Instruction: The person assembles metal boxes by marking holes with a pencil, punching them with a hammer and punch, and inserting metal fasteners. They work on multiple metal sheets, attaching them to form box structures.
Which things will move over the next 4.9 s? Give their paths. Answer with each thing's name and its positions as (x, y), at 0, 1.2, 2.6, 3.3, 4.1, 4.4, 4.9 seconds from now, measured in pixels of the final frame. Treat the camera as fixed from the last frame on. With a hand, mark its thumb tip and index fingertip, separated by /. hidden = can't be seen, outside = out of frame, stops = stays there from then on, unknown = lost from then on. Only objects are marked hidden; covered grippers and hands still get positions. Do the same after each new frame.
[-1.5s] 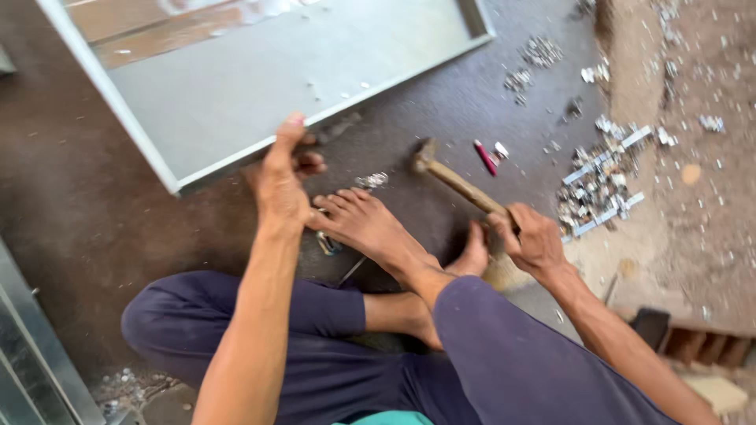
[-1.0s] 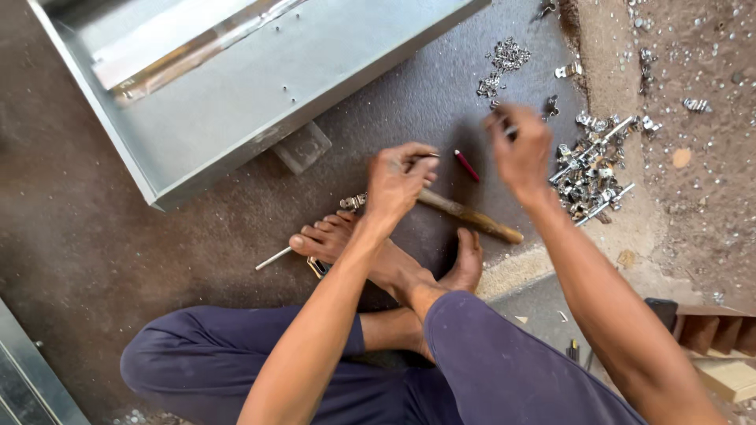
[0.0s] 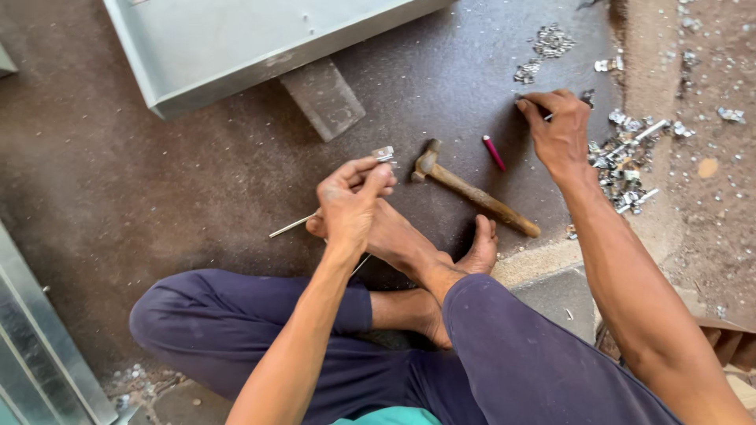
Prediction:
galvanized metal door panel with rivets: (266, 35) (266, 35) outside outside (329, 16) (326, 31) (316, 61)
wooden-handled hammer: (470, 192) (470, 192) (470, 192) (470, 192) (470, 192) (470, 192) (385, 174)
small shiny metal bracket: (384, 155) (397, 163) hidden hidden hidden hidden hidden
left hand: (384, 167)/(381, 158) (387, 171)/(389, 163) outside outside (289, 111)/(292, 103) (294, 145)/(295, 139) (312, 171)/(312, 162)
right hand: (523, 103)/(527, 97) (412, 160)/(408, 147) outside outside (346, 82)/(345, 83) (348, 118)/(369, 90) (396, 163)/(409, 151)

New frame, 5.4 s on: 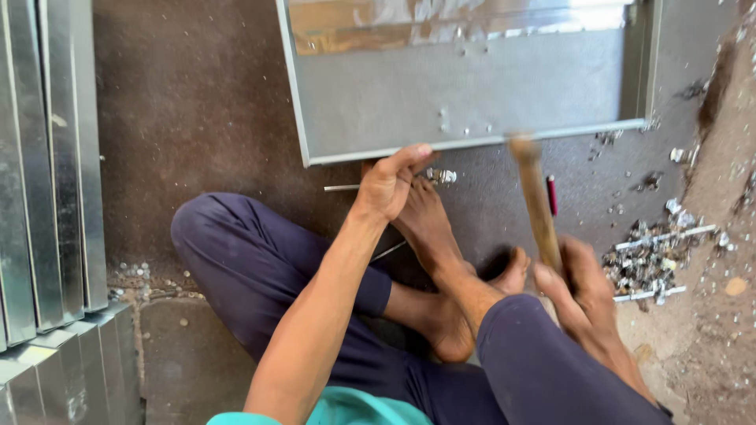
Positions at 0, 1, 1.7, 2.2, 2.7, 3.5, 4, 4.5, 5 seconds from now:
galvanized metal door panel with rivets: (467, 61) (465, 61) outside (503, 30) (481, 34) (495, 55) (502, 68) (503, 42) (455, 26)
wooden-handled hammer: (537, 213) (480, 167) (494, 170) (507, 173) (521, 204) (511, 181) (583, 178) (546, 225) (540, 235)
left hand: (418, 153)/(416, 144) (412, 149)/(413, 142) outside/(447, 11) (435, 135)/(446, 139) (364, 78)/(338, 85) (379, 101)/(347, 79) (384, 104)/(353, 77) (381, 95)/(342, 54) (400, 111)/(383, 85)
right hand: (537, 264)/(546, 244) (509, 224)/(521, 228) (422, 91)/(437, 58) (512, 131)/(515, 108) (547, 250)/(568, 235) (522, 237)/(518, 239) (528, 244)/(531, 239) (559, 274)/(571, 271) (498, 185)/(500, 152)

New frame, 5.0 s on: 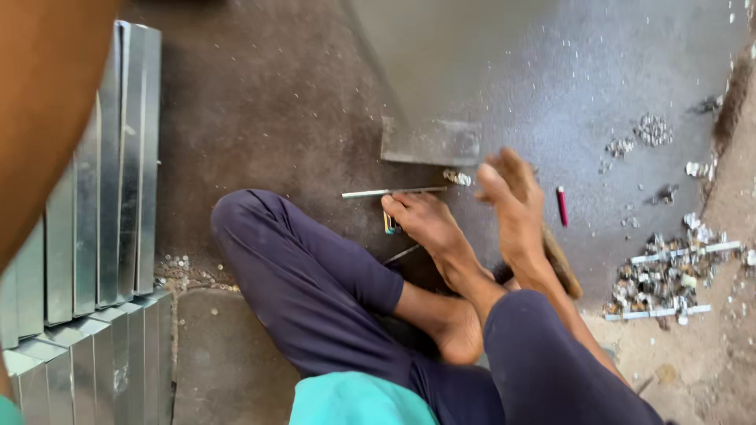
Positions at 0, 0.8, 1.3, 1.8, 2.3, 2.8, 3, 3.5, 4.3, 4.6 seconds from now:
galvanized metal door panel with rivets: (449, 47) (497, 94) (479, 91) (479, 91) (479, 91) (479, 91) (483, 86) (466, 105) stops
small shiny metal loop bracket: (457, 177) (457, 177) (444, 184) (432, 192) (430, 191) (386, 135) (409, 143) (429, 161) (505, 115) (495, 95)
steel latch bolt with hasp: (390, 194) (382, 190) (383, 210) (376, 208) (372, 207) (358, 149) (395, 144) (430, 148) (451, 90) (437, 76)
left hand: (403, 117)/(389, 97) (421, 196)/(425, 182) (412, 204)/(417, 188) (409, 207)/(420, 193) (405, 204)/(415, 183) (390, 144)/(395, 129) (399, 146)/(401, 135) (420, 157)/(418, 143) (505, 112)/(507, 107) (492, 88)/(493, 86)
right hand: (484, 174)/(490, 150) (609, 150)/(571, 146) (463, 192)/(449, 178) (442, 200)/(443, 190) (438, 206)/(439, 189) (542, 144)/(568, 129) (546, 158)/(575, 138) (654, 171)/(666, 167) (612, 173)/(613, 171) (613, 178)/(613, 172)

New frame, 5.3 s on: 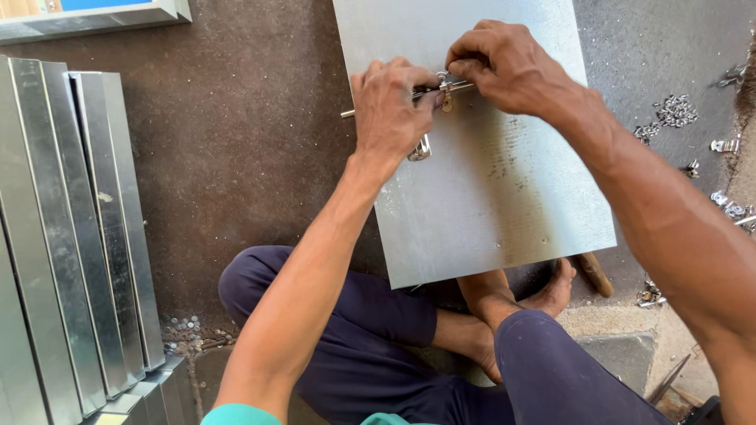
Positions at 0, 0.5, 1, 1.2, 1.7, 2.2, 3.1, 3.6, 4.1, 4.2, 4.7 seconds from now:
galvanized metal door panel with rivets: (472, 132) (472, 132) (472, 132) (472, 132) (472, 132) (470, 140) (620, 74) (492, 99) (498, 72) (500, 71) (445, 4)
small shiny metal loop bracket: (445, 91) (447, 96) (443, 97) (443, 99) (444, 100) (453, 104) hidden hidden hidden hidden hidden
steel latch bolt with hasp: (411, 99) (409, 100) (403, 99) (403, 101) (410, 100) (404, 111) (475, 165) (519, 198) (526, 170) (530, 162) (458, 96)
left hand: (439, 94)/(439, 80) (444, 92)/(438, 87) (438, 95)/(439, 83) (437, 94)/(439, 86) (435, 97)/(440, 88) (380, 137)/(359, 116) (533, 182)/(637, 142) (442, 200)/(453, 191) (438, 124)/(454, 127) (432, 114)/(451, 115) (386, 30)/(421, 9)
right hand: (455, 67)/(456, 65) (456, 72)/(450, 67) (476, 70)/(473, 63) (462, 99)/(458, 92) (453, 102)/(482, 66) (452, 110)/(445, 90) (703, 114)/(653, 76) (545, 139)/(528, 143) (569, 120)/(520, 107) (575, 112)/(528, 103) (450, 186)/(503, 122)

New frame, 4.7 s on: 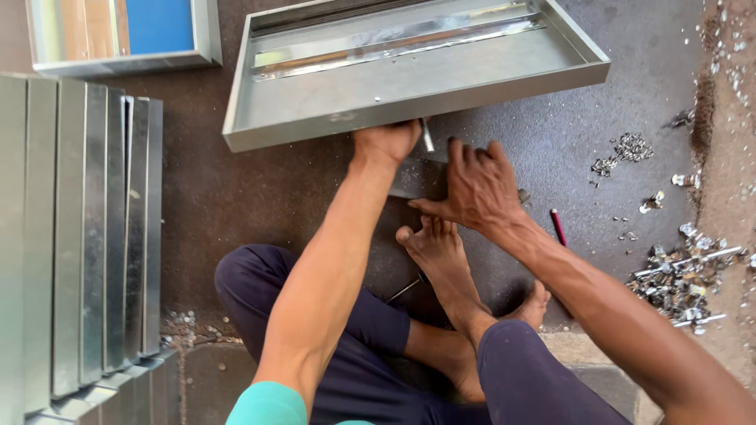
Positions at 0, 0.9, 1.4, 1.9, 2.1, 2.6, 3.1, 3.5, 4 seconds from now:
galvanized metal door panel with rivets: (408, 65) (401, 154) (410, 155) (409, 150) (418, 154) (410, 145) (432, 139) (454, 132) (453, 129)
wooden-handled hammer: (523, 201) (524, 266) (500, 228) (495, 186) (515, 183) (557, 279) (569, 152) (606, 139) (518, 157)
steel latch bolt with hasp: (426, 136) (432, 256) (437, 256) (438, 249) (443, 258) (435, 248) (461, 252) (473, 237) (474, 231)
left hand: (366, 84)/(394, 69) (394, 202)/(414, 191) (395, 194)/(412, 183) (396, 191)/(411, 182) (397, 192)/(412, 183) (398, 191)/(411, 184) (418, 197)/(431, 190) (417, 188)/(440, 181) (415, 203)/(464, 162)
right hand: (413, 205)/(456, 154) (545, 293)/(557, 285) (526, 294)/(524, 287) (496, 256)/(497, 259) (524, 255)/(519, 272) (429, 248)/(430, 238) (525, 226)/(553, 214) (543, 210)/(571, 200) (528, 222)/(533, 237)

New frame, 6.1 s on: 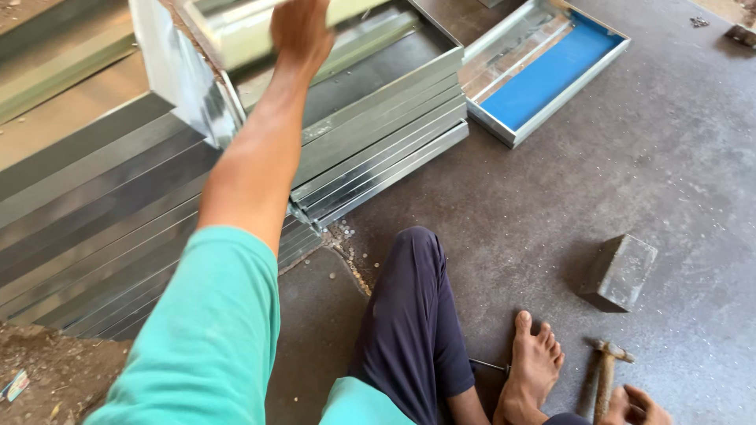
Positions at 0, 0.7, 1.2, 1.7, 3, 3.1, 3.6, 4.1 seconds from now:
dark iron anvil block: (619, 273) (619, 273) (619, 273) (619, 273) (619, 273) (546, 288) (471, 296) hidden
metal door panel with blue inner film: (537, 68) (537, 68) (537, 68) (500, 9) (636, 188) (624, 204) (596, 246) (549, 266)
left hand: (317, 21)/(322, 4) (318, 65)/(303, 47) (300, 68)/(293, 46) (486, 236)/(491, 231) (567, 176)/(570, 181) (577, 190)/(572, 197) (535, 208)/(529, 220) (469, 274)/(470, 276)
right hand: (614, 326)/(619, 321) (411, 47)/(407, 19) (446, 22)/outside (501, 44)/(498, 23) (697, 302)/(672, 293) (578, 267)/(609, 258) (522, 306)/(554, 282) (564, 384)/(558, 388)

